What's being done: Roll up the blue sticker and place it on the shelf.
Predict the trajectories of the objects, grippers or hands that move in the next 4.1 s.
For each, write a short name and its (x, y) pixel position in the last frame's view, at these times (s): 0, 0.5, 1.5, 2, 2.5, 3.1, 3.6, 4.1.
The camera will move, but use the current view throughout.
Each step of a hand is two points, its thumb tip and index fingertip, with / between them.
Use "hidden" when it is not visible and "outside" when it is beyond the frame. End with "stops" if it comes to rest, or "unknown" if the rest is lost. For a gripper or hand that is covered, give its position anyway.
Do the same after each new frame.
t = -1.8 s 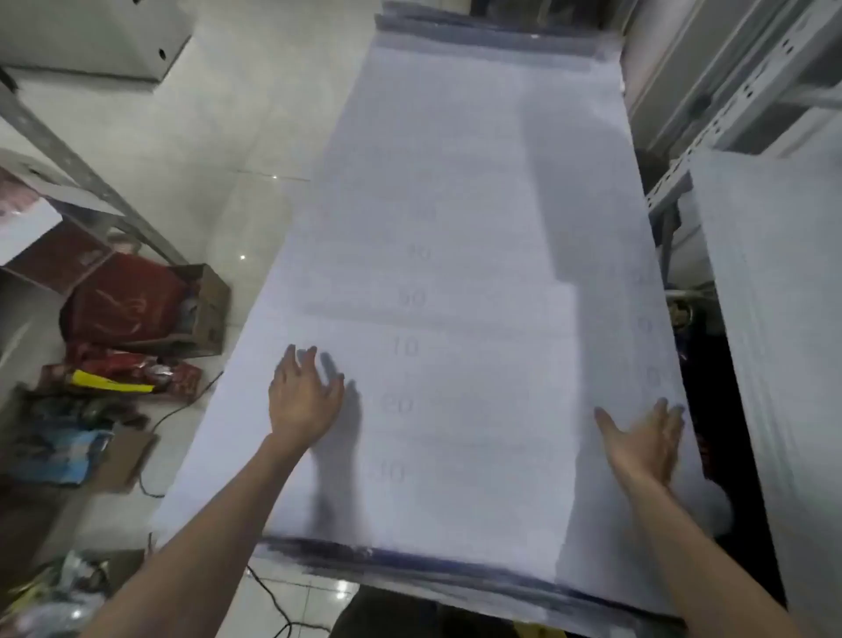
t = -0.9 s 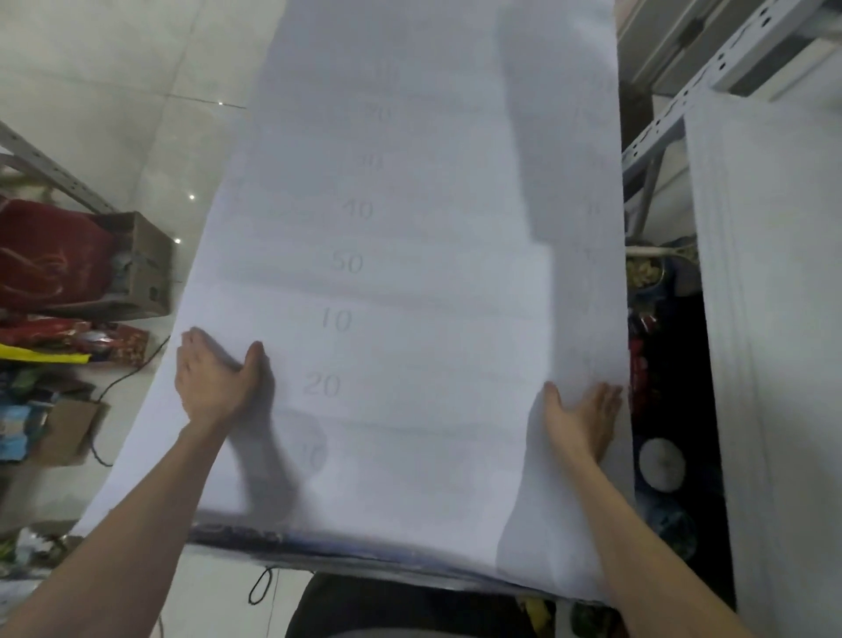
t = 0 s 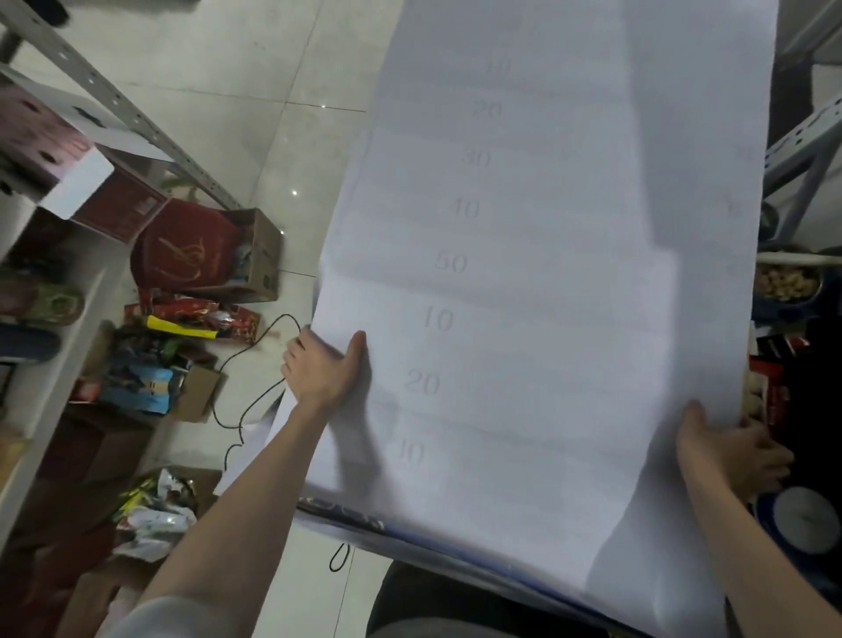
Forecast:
blue patterned sticker sheet: (533, 276) (517, 279) (537, 283) (534, 260) (538, 232) (541, 224) (544, 216) (542, 225)
left hand: (357, 335)/(308, 335) (311, 325)/(291, 337) (346, 318)/(336, 312) (349, 276)/(350, 271) (365, 222)/(351, 223) (374, 194)/(373, 200) (383, 174)/(377, 168) (367, 213)/(361, 227)
right hand: (695, 407)/(756, 436) (691, 414)/(741, 445) (744, 397)/(751, 402) (737, 348)/(738, 348) (744, 292)/(744, 298) (747, 272)/(739, 271) (731, 237)/(739, 227) (750, 283)/(742, 304)

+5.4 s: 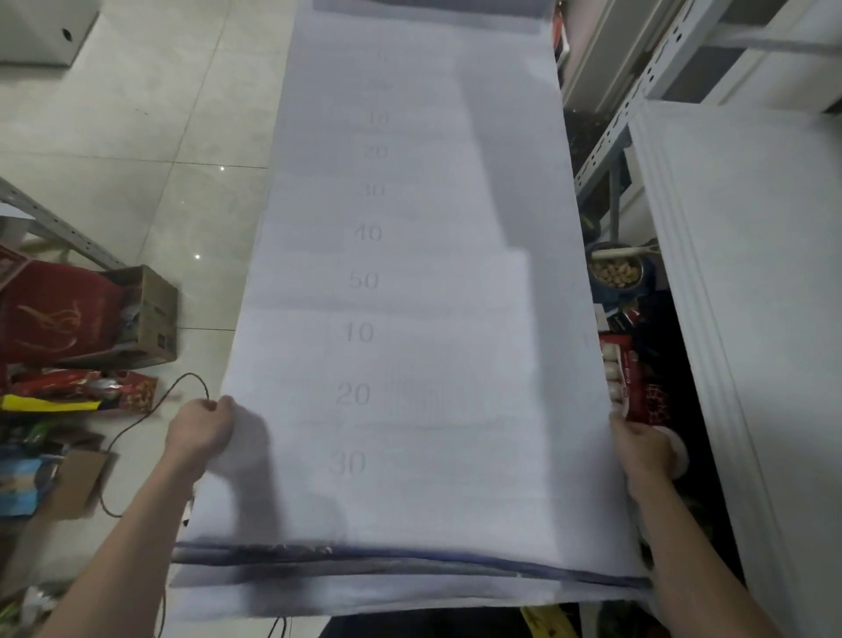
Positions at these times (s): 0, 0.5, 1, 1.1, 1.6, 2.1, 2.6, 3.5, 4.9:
blue patterned sticker sheet: (421, 283) (426, 306) (420, 299) (419, 302) (422, 321) (422, 355) (413, 346) (414, 361) (427, 448)
left hand: (224, 398)/(223, 420) (217, 456)/(221, 455) (209, 462)/(212, 466) (212, 454)/(217, 460) (209, 524)/(194, 519) (318, 547)/(312, 531) (339, 536)/(338, 540) (338, 518)/(350, 492) (347, 449)/(346, 425)
right hand: (616, 415)/(615, 433) (624, 466)/(621, 476) (616, 476)/(616, 486) (616, 471)/(615, 480) (615, 526)/(626, 522) (521, 542)/(536, 512) (474, 533)/(466, 531) (487, 529)/(482, 489) (487, 465)/(497, 432)

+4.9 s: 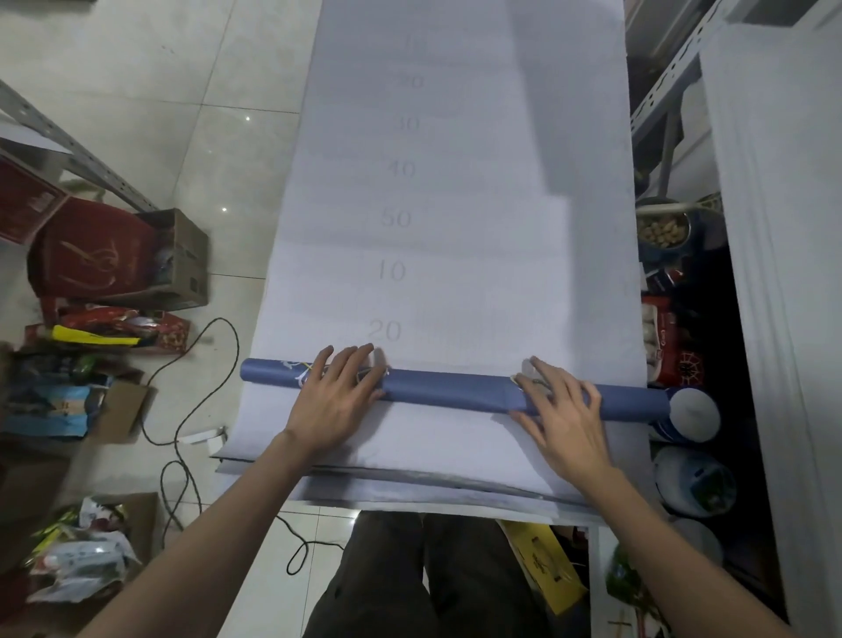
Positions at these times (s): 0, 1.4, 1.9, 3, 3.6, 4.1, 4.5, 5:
blue patterned sticker sheet: (454, 389) (456, 370) (455, 368) (457, 369) (456, 366) (459, 366) stops
left hand: (375, 385)/(375, 362) (384, 364)/(372, 347) (382, 363)/(375, 345) (381, 363)/(375, 343) (381, 363)/(374, 339) (387, 365)/(375, 339) (383, 375)/(376, 348) (384, 375)/(374, 350)
right hand: (513, 409)/(525, 378) (534, 377)/(553, 360) (533, 384)/(551, 359) (540, 374)/(558, 357) (552, 378)/(560, 361) (542, 381)/(556, 361) (546, 382)/(558, 369) (537, 391)/(559, 368)

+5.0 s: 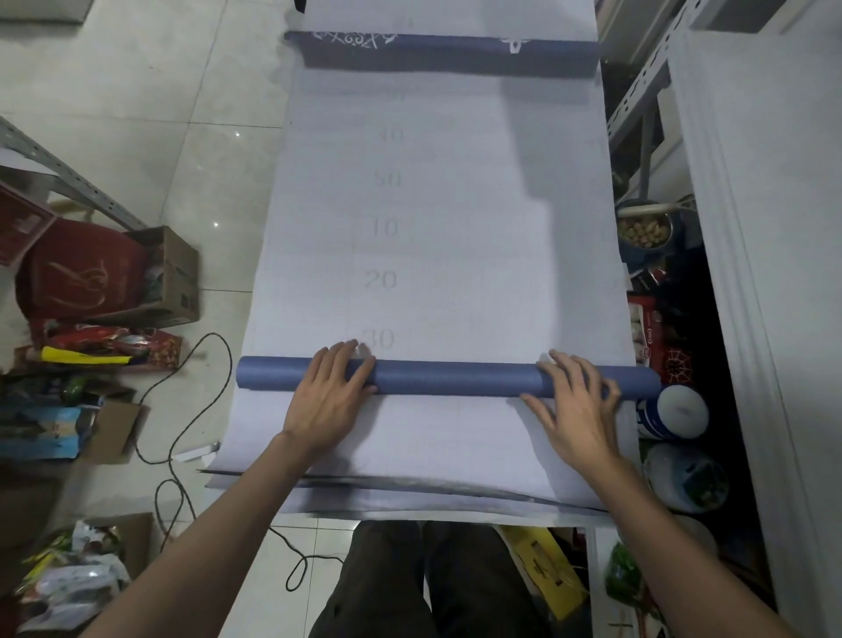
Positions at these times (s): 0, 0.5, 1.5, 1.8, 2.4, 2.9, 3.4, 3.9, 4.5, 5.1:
left hand: (373, 384)/(362, 359) (385, 388)/(367, 354) (375, 375)/(358, 354) (374, 382)/(357, 347) (376, 379)/(357, 358) (377, 382)/(360, 352) (368, 375)/(351, 346) (373, 385)/(351, 348) (383, 373)/(356, 347) (383, 383)/(360, 348)
right hand: (525, 394)/(546, 370) (518, 397)/(542, 370) (520, 385)/(540, 363) (515, 395)/(538, 365) (527, 384)/(544, 367) (523, 382)/(542, 355) (529, 381)/(548, 351) (510, 390)/(548, 347) (513, 386)/(545, 363) (513, 388)/(537, 358)

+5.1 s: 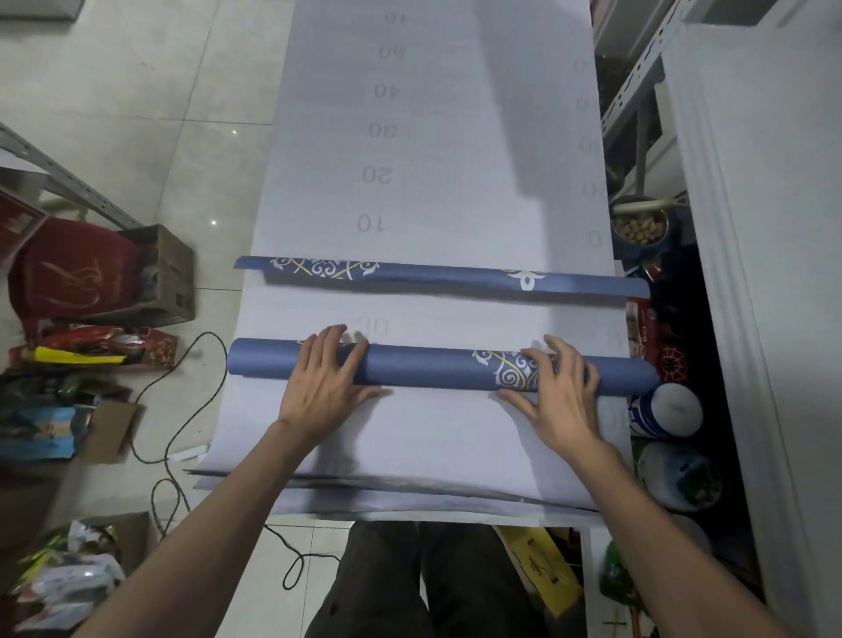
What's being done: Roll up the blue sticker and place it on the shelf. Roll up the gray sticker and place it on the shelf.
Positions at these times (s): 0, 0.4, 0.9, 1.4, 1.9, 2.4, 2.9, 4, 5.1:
blue patterned sticker sheet: (443, 367) (442, 369) (441, 372) (441, 366) (441, 364) (441, 344) (829, 544) outside outside
left hand: (373, 382)/(350, 347) (377, 390)/(353, 347) (382, 391)/(349, 353) (379, 381)/(349, 352) (369, 356)/(359, 335) (356, 330)/(351, 296) (728, 430)/(764, 385) outside (492, 450)/(483, 434)
right hand: (505, 387)/(529, 357) (506, 391)/(532, 359) (500, 399)/(529, 359) (503, 388)/(529, 354) (517, 362)/(531, 341) (550, 380)/(571, 361) outside outside (596, 500)/(596, 492)

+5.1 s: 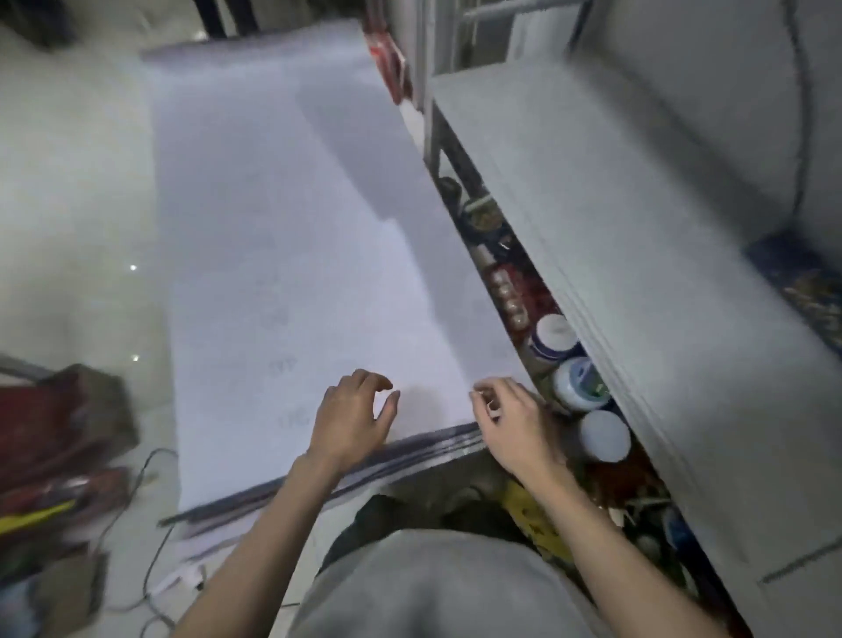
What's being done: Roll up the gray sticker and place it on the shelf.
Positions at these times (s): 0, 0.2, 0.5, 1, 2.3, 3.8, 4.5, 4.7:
gray patterned sticker sheet: (316, 263) (310, 258) (307, 271) (325, 310) (364, 405) (364, 392) stops
left hand: (394, 394)/(389, 390) (337, 461)/(332, 457) (297, 476)/(304, 478) (326, 454)/(304, 442) (284, 423)/(288, 403) (298, 404)/(286, 396) (293, 406)/(280, 399) (305, 414)/(277, 387)
right hand: (478, 396)/(479, 392) (420, 432)/(423, 420) (420, 427)/(419, 430) (413, 412)/(408, 401) (411, 371)/(413, 359) (421, 365)/(427, 349) (422, 362)/(428, 351) (411, 376)/(425, 339)

